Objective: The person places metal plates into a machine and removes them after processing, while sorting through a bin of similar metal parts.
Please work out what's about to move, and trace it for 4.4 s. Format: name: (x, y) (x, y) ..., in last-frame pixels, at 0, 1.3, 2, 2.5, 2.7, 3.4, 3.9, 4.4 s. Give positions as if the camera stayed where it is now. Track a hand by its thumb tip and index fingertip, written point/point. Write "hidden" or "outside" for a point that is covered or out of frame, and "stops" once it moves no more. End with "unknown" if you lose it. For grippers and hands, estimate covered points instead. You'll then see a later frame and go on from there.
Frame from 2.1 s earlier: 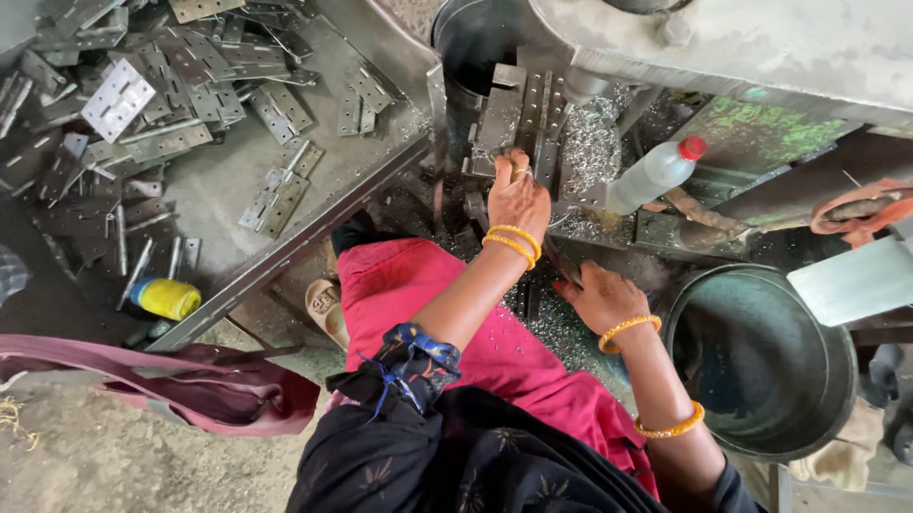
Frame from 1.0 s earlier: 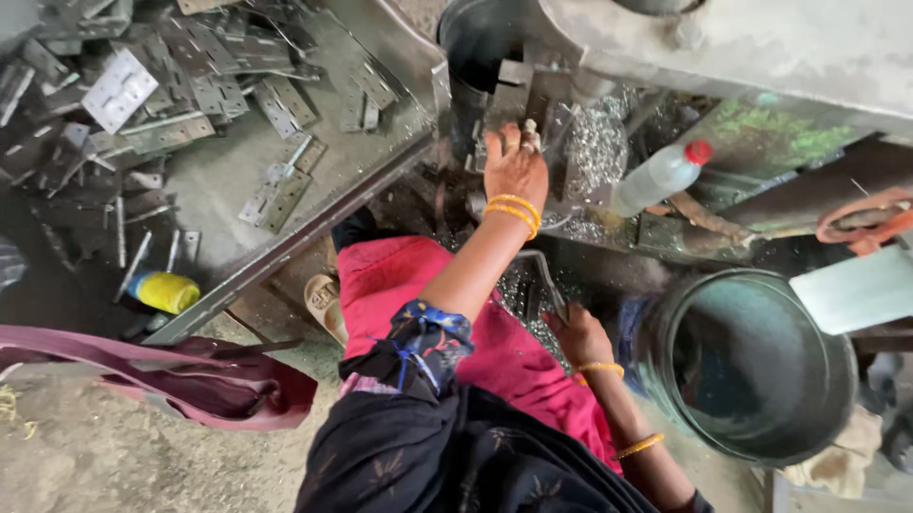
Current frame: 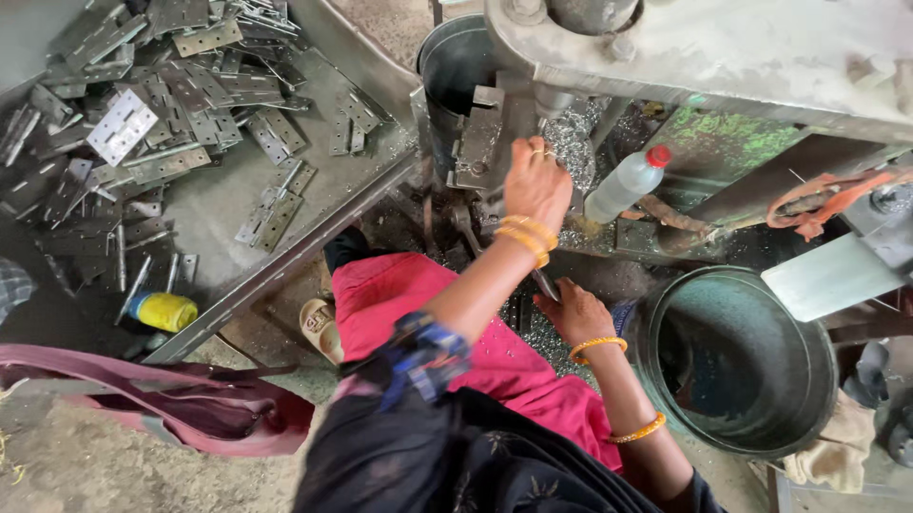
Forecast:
steel hinge with holes: (268, 219) (268, 219) (268, 219) (268, 219) (268, 219) (253, 204) (512, 177) (516, 144)
left hand: (556, 175)/(554, 161) (510, 177)/(509, 158) (514, 169)/(507, 158) (518, 158)/(511, 138) (469, 166)/(467, 144) (271, 206)/(252, 198) (537, 215)/(527, 183) (514, 194)/(510, 167)
right hand: (536, 296)/(557, 291) (546, 313)/(571, 313) (539, 313)/(563, 309) (542, 315)/(562, 315) (557, 307)/(583, 293) (556, 281)/(570, 267) (540, 290)/(566, 276) (536, 319)/(558, 321)

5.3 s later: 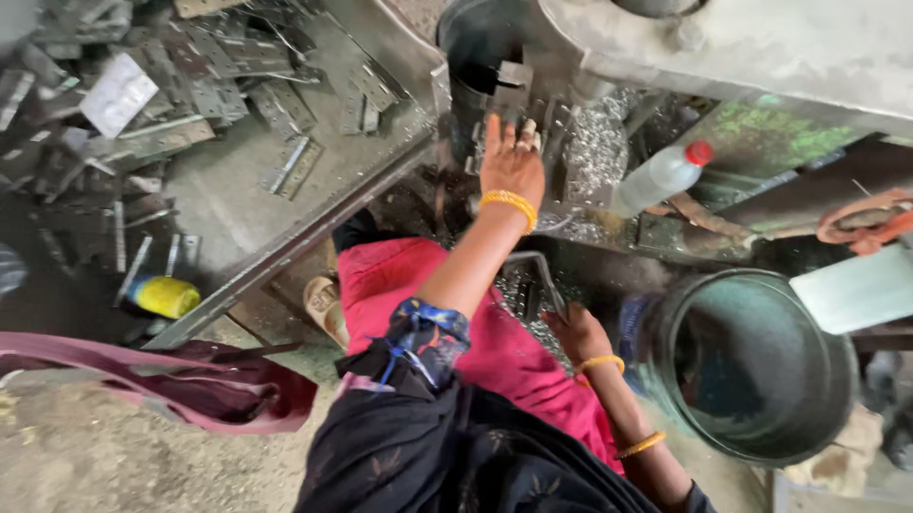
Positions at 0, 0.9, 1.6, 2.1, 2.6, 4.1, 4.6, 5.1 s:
bent metal lever handle: (552, 292) (564, 263) (552, 294) (551, 288) (557, 287) (549, 257) (540, 253) (540, 250)
steel hinge with holes: (542, 121) (571, 118) (539, 126) (545, 117) (549, 124) hidden hidden hidden
left hand: (521, 162)/(525, 137) (572, 178)/(582, 148) (526, 184)/(522, 175) (527, 171)/(528, 142) (522, 169)/(530, 136) (430, 181)/(426, 151) unknown
right hand: (543, 314)/(564, 316) (558, 295)/(588, 278) (546, 315)/(566, 317) (545, 313)/(564, 317) (553, 306)/(574, 307) (543, 298)/(567, 290) (543, 275)/(561, 273) (555, 270)/(571, 271)

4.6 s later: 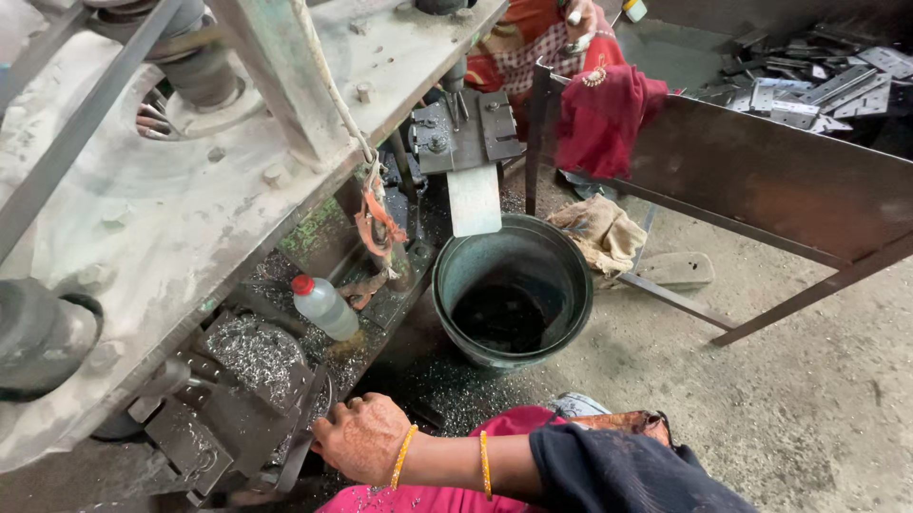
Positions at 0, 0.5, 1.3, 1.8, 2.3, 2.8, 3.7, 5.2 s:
bent metal lever handle: (300, 449) (291, 452) (298, 434) (294, 429) (326, 424) (322, 424) (348, 414) (382, 424)
steel hinge with holes: hidden hidden outside outside (195, 434) (179, 404) (183, 397) (183, 374)
right hand: (320, 456)/(333, 432) (318, 446)/(332, 427) (314, 426)/(334, 415) (308, 423)/(321, 407) (348, 435)/(339, 400) (349, 436)/(339, 399) (373, 431)/(386, 403) (392, 443)/(407, 424)

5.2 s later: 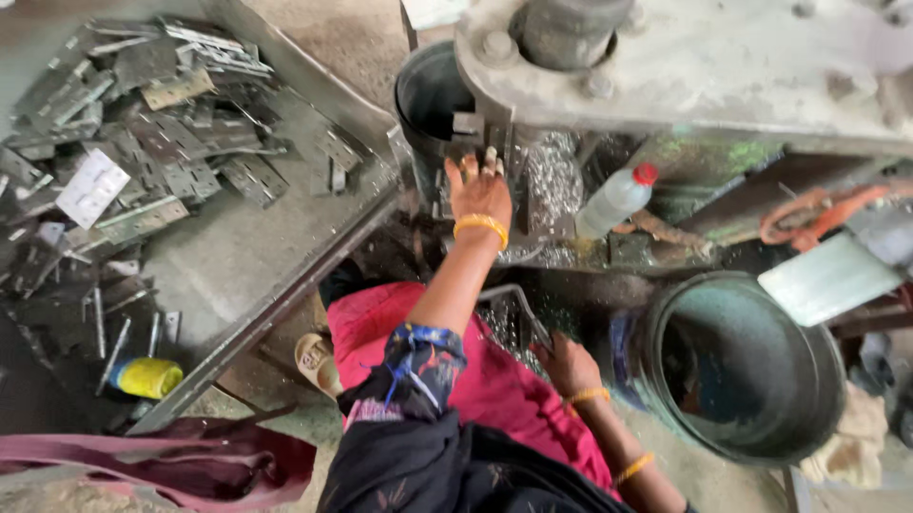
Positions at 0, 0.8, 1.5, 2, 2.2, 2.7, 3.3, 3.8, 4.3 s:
bent metal lever handle: (535, 325) (529, 293) (534, 317) (520, 318) (521, 295) (526, 317) (527, 299) (531, 297) (541, 295)
steel hinge with holes: (498, 154) (495, 161) (508, 160) (474, 167) (486, 159) (492, 155) stops
steel hinge with holes: (328, 172) (328, 172) (328, 172) (328, 172) (328, 172) (328, 172) (311, 172) (287, 216) (503, 209)
left hand: (491, 188)/(489, 165) (501, 213)/(496, 207) (495, 214)/(488, 195) (478, 210)/(477, 191) (482, 199)/(475, 188) (486, 192)/(480, 180) (334, 189)/(296, 176) (289, 232)/(290, 212) (522, 251)/(517, 228)
right hand: (530, 344)/(548, 345) (535, 321)/(558, 303) (536, 342)/(551, 341) (523, 344)/(542, 334) (530, 329)/(550, 326) (531, 338)/(551, 339) (543, 318)/(560, 300) (540, 310)/(557, 297) (545, 312)/(567, 293)

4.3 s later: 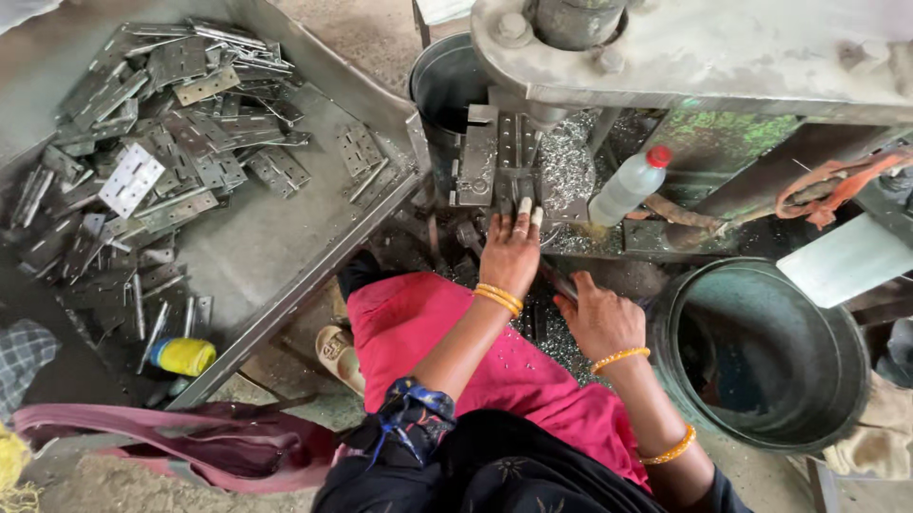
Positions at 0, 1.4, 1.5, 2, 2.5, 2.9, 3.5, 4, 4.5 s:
bent metal lever handle: (556, 281) (522, 267) (524, 273) (527, 274) (551, 282) (535, 259) (550, 303) (538, 311) (526, 301)
steel hinge with holes: (518, 197) (494, 178) (496, 177) (507, 179) (507, 170) (507, 159) (511, 143) (505, 158) (496, 143)
left hand: (537, 238)/(532, 215) (492, 224)/(482, 201) (491, 224)/(482, 206) (499, 227)/(489, 203) (498, 215)/(488, 193) (502, 200)/(496, 182) (503, 192)/(501, 169) (492, 194)/(494, 166) (488, 191)/(482, 161)
right hand: (560, 296)/(582, 278) (531, 288)/(555, 281) (530, 291)/(554, 283) (527, 304)/(555, 288) (593, 241)/(601, 223) (539, 281)/(565, 264) (554, 322)/(573, 322) (545, 328)/(564, 326) (535, 322)/(561, 297)

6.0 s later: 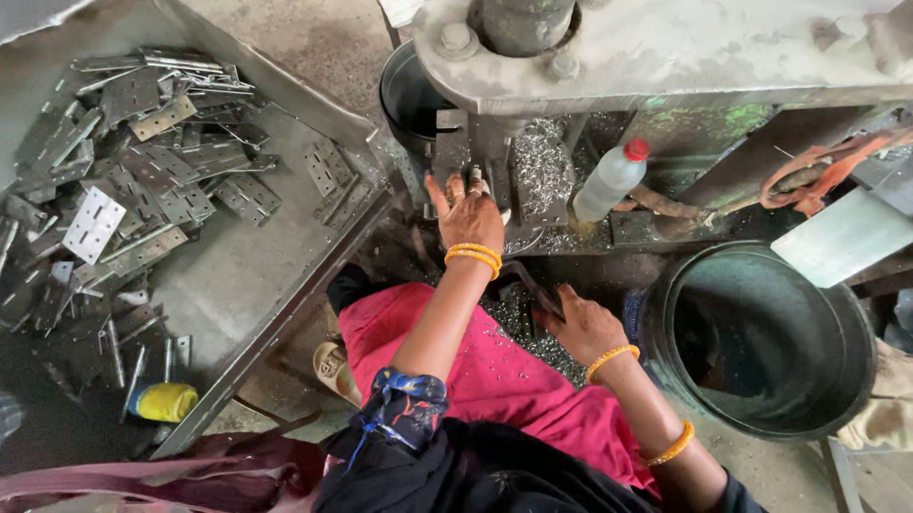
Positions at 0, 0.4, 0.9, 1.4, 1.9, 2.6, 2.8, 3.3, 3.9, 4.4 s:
bent metal lever handle: (535, 289) (538, 283) (541, 290) (584, 272) (584, 272) (554, 243) (549, 256) (552, 289) (549, 303) (546, 304)
steel hinge with holes: (489, 160) (490, 159) (491, 165) (506, 159) (513, 172) (513, 151) (508, 156) (501, 155) (497, 149) (493, 144)
left hand: (499, 211)/(474, 180) (490, 213)/(481, 187) (484, 217)/(481, 198) (501, 203)/(496, 184) (518, 220)/(510, 193) (509, 207)/(507, 202) (509, 199)/(502, 185) (500, 200)/(494, 170) (491, 198)/(494, 176) (485, 192)/(487, 166)
right hand: (540, 321)/(563, 300) (547, 321)/(567, 313) (548, 316)/(570, 299) (531, 387)/(519, 342) (540, 314)/(551, 235) (579, 266)/(600, 260) (564, 285)/(594, 282) (556, 313)/(576, 316) (554, 315)/(568, 327) (544, 326)/(569, 329)

